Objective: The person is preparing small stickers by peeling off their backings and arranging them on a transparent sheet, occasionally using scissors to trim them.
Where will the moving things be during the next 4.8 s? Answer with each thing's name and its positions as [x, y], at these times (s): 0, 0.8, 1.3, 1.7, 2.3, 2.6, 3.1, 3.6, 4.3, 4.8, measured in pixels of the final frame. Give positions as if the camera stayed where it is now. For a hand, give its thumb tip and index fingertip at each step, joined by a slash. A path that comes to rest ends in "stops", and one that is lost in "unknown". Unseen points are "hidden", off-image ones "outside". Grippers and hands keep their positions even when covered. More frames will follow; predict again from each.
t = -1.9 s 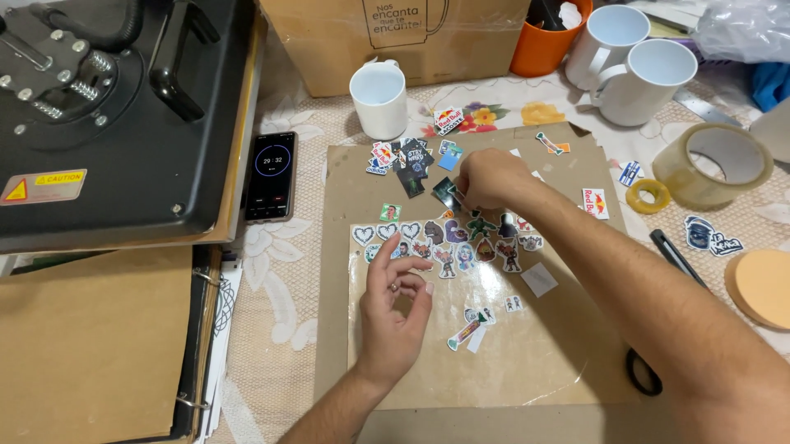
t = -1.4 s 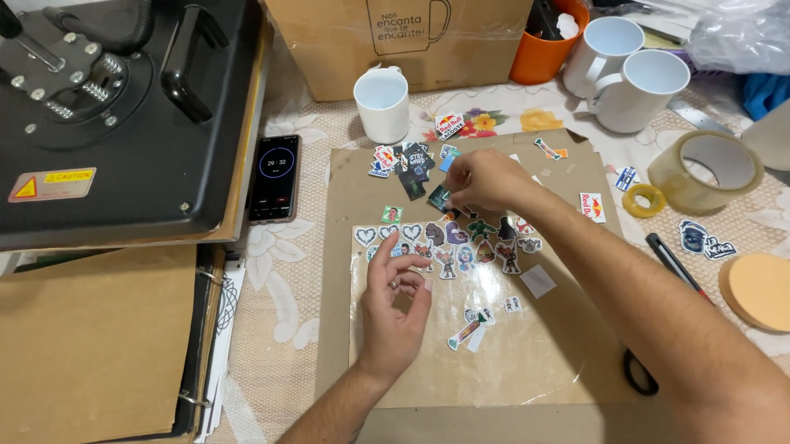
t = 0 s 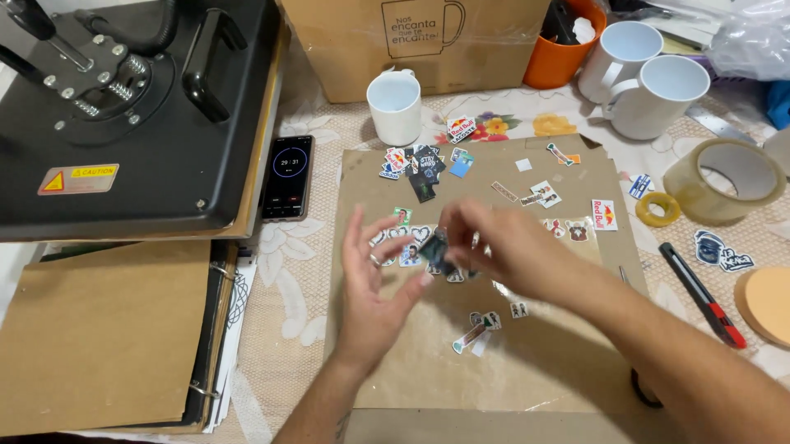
dark blue-green rectangular sticker: [437, 254] [430, 317] stops
long narrow sticker with green ends: hidden [504, 351] [510, 359] [512, 362] [509, 354] [507, 331] [550, 255] [577, 250] stops
left hand: [430, 278]/[351, 211] [417, 323]/[382, 262] [506, 371]/[494, 390] [507, 365]/[491, 374] [506, 360]/[482, 377] [484, 342]/[418, 273] [511, 286]/[475, 222] [566, 298]/[561, 228] [586, 311]/[568, 228] [561, 277]/[562, 229]
right hand: [453, 257]/[452, 241] [525, 375]/[518, 362] [562, 425]/[530, 394] [554, 417]/[530, 393] [532, 384]/[530, 376] [518, 339]/[535, 323] [580, 261]/[578, 248] [592, 253]/[599, 230] [597, 249]/[609, 227] [584, 242]/[593, 223]

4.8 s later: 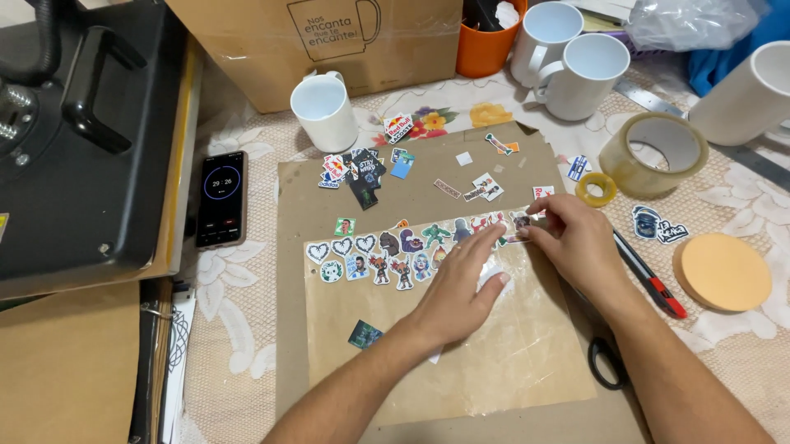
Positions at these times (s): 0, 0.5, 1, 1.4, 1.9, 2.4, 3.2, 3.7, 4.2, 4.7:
long narrow sticker with green ends: [429, 339] [429, 339] [429, 339] [431, 337] [434, 333] [433, 336] [432, 347] [444, 352] [473, 281] [523, 251]
left hand: [503, 276]/[500, 225] [475, 274]/[509, 241] [423, 358]/[413, 354] [412, 358]/[424, 329] [419, 346]/[424, 335] [425, 345]/[437, 322] [440, 349]/[443, 345] [439, 353]/[453, 316] [434, 328]/[445, 319] [506, 287]/[495, 273]
right hand: [528, 233]/[533, 213] [533, 251]/[517, 249] [560, 220]/[555, 213] [716, 186]/[723, 184] [525, 255]/[525, 238] [449, 388]/[442, 353] [470, 405]/[435, 352] [472, 348]/[458, 328] [498, 289]/[496, 269] [543, 255]/[537, 244]

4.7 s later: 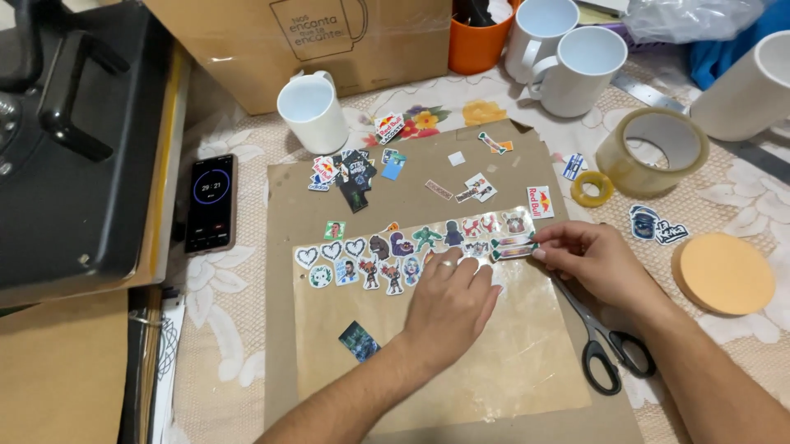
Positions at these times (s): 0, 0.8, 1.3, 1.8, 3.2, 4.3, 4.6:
small piece of clear tape: hidden hidden hidden hidden hidden [350, 193] [436, 315]
left hand: [498, 289]/[486, 274] [528, 331]/[502, 263] [527, 331]/[504, 262] [530, 334]/[502, 267] [297, 71]/[297, 82] [350, 215]/[362, 204] [409, 329]/[423, 312]
right hand: [537, 255]/[531, 244] [535, 270]/[535, 239] [537, 282]/[521, 257] [542, 278]/[520, 250] [316, 102]/[336, 103] [437, 175]/[414, 173] [459, 326]/[462, 302]

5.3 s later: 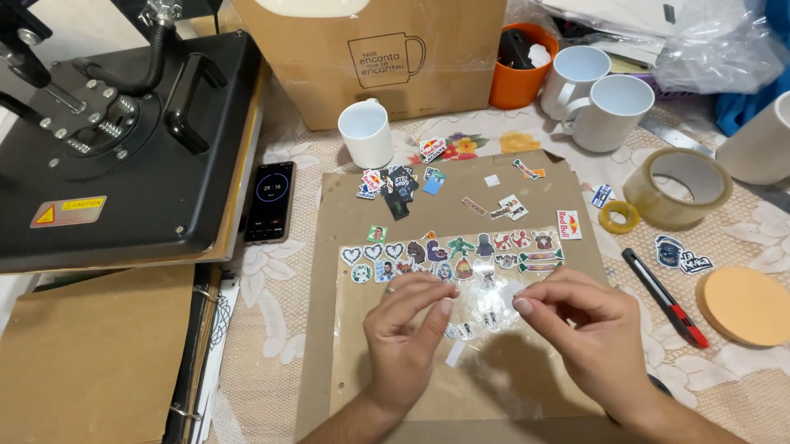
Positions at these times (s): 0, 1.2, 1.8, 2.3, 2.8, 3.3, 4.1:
left hand: [449, 301]/[455, 290] [463, 301]/[444, 275] [467, 296]/[471, 287] [462, 299]/[472, 273] [475, 305]/[475, 294] [463, 302]/[455, 267] [476, 296]/[479, 281]
right hand: [519, 304]/[518, 307] [511, 332]/[516, 297] [540, 294]/[518, 288] [536, 289]/[526, 286] [501, 312]/[498, 308] [516, 296]/[512, 295] [500, 300]/[494, 292]

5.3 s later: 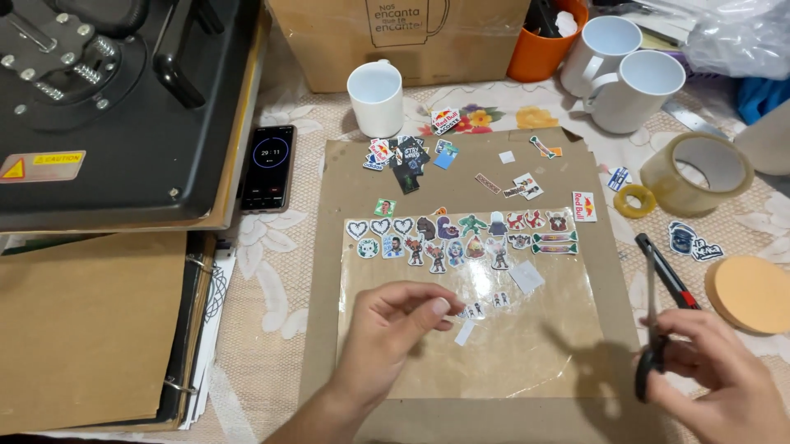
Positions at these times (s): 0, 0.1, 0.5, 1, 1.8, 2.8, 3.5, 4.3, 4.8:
black-handled scissors: [652, 333] [615, 387] [537, 345] [532, 331] [516, 346] [648, 314] [631, 310] stops
small piece of clear tape: [463, 308] [493, 316] [515, 313] [512, 304] hidden hidden hidden hidden hidden
left hand: [447, 305]/[455, 298] [477, 316]/[487, 309] [501, 316]/[514, 309] [496, 303]/[507, 302] [479, 306]/[499, 292] [424, 278]/[420, 250] [390, 264]/[383, 238] [378, 260]/[380, 241] [379, 260]/[378, 242]
right hand: [644, 375]/[651, 334] [579, 422]/[593, 366] [508, 393]/[517, 354] [505, 365]/[508, 341] [539, 347]/[518, 317] [626, 347]/[649, 312] [527, 170]/[517, 163] [466, 170]/[472, 174] [427, 200]/[427, 163]

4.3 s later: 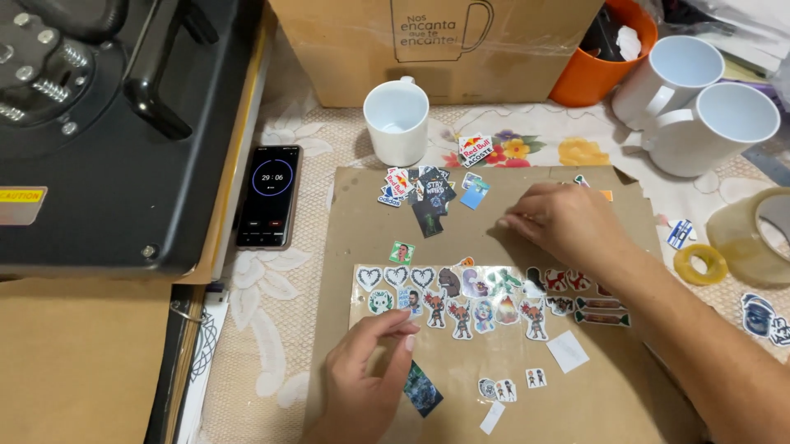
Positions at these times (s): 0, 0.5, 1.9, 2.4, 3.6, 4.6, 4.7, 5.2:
green portrait sticker: [401, 253] [401, 253] [401, 253] [401, 253] [557, 225] [552, 235] stops
pile of assorted logo stickers: [420, 191] [425, 195] [411, 191] [411, 192] [452, 200] stops
left hand: [404, 341]/[406, 315] [405, 343]/[406, 325] [368, 332]/[358, 297] [347, 316]/[318, 273] [356, 305]/[327, 265] [373, 308]/[362, 278] [373, 308]/[362, 278] [390, 332]/[378, 289]
right hand: [506, 219]/[512, 221] [458, 249]/[458, 202] [411, 222]/[430, 214] [420, 226]/[412, 193] [568, 222]/[558, 210] [748, 331]/[764, 304] [744, 331]/[761, 312] [698, 355]/[679, 343]

